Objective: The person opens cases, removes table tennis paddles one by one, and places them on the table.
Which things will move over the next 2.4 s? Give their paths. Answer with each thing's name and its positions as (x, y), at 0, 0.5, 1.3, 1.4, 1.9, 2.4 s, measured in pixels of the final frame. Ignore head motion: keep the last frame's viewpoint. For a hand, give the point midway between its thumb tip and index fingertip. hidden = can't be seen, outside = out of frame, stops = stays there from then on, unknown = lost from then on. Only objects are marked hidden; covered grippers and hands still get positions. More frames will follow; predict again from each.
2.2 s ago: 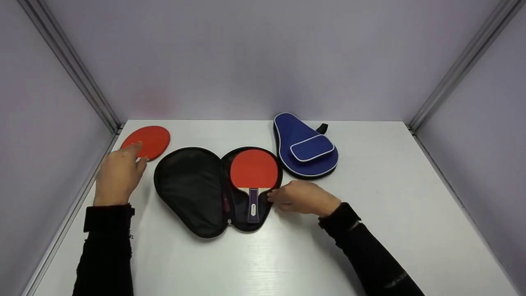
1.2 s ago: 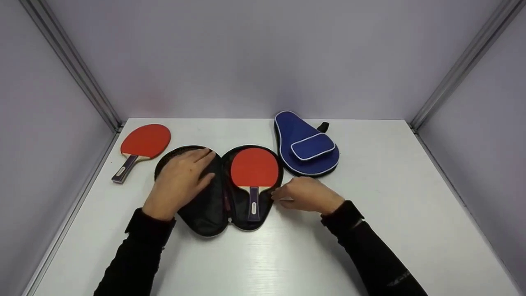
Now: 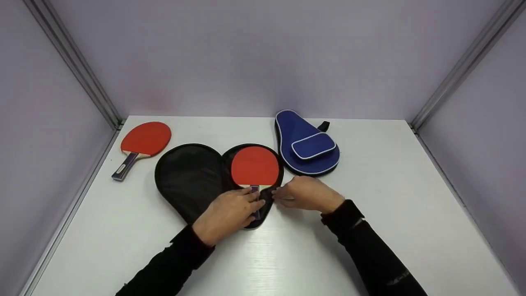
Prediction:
red table tennis paddle: (255, 172) (254, 172) (249, 166) (248, 165) (244, 158) (240, 150)
maroon paddle case with black lining: (214, 181) (216, 183) (211, 174) (211, 173) (232, 190) (229, 192)
left hand: (259, 208) (258, 213) (241, 198) (236, 192) (230, 171) (223, 162)

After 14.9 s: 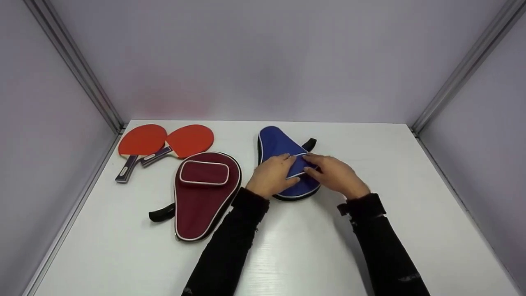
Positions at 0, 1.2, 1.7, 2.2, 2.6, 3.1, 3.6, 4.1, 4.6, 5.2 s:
left hand: (296, 166) (289, 170) (288, 164) (287, 157) (288, 157) (290, 159) (299, 161) (308, 168) (306, 176) (287, 174)
right hand: (305, 162) (322, 179) (321, 175) (319, 178) (317, 188) (313, 186) (324, 180) (336, 171) (340, 170) (342, 172)

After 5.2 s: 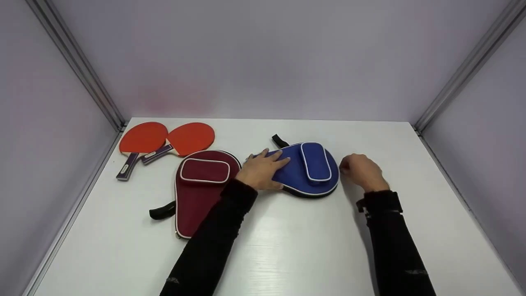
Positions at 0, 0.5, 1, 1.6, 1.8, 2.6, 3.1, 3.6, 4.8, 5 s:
blue paddle case: (299, 169) (299, 167) (298, 163) (296, 157) (296, 157) (296, 157) (297, 160) (298, 166) (294, 162) (293, 160)
left hand: (287, 172) (288, 170) (288, 167) (288, 162) (288, 161) (288, 161) (289, 167) (299, 185) stops
right hand: (342, 170) (342, 170) (341, 170) (334, 173) (331, 175) (321, 183) (328, 177) (336, 172) (327, 174) (324, 174)

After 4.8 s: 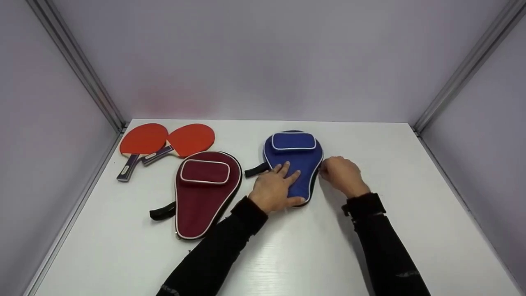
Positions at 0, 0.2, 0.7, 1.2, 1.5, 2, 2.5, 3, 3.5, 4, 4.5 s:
blue paddle case: (294, 163) (293, 161) (291, 160) (291, 160) (291, 160) (288, 159) (282, 164) (285, 169) (284, 169) (284, 165) (282, 158)
left hand: (302, 184) (301, 182) (300, 179) (299, 179) (299, 179) (302, 181) (309, 188) (299, 180) (293, 180) (293, 172) (292, 165)
right hand: (327, 175) (324, 175) (318, 177) (320, 186) (320, 190) (326, 184) (328, 175) (328, 173) (327, 175) (335, 175) (333, 176)

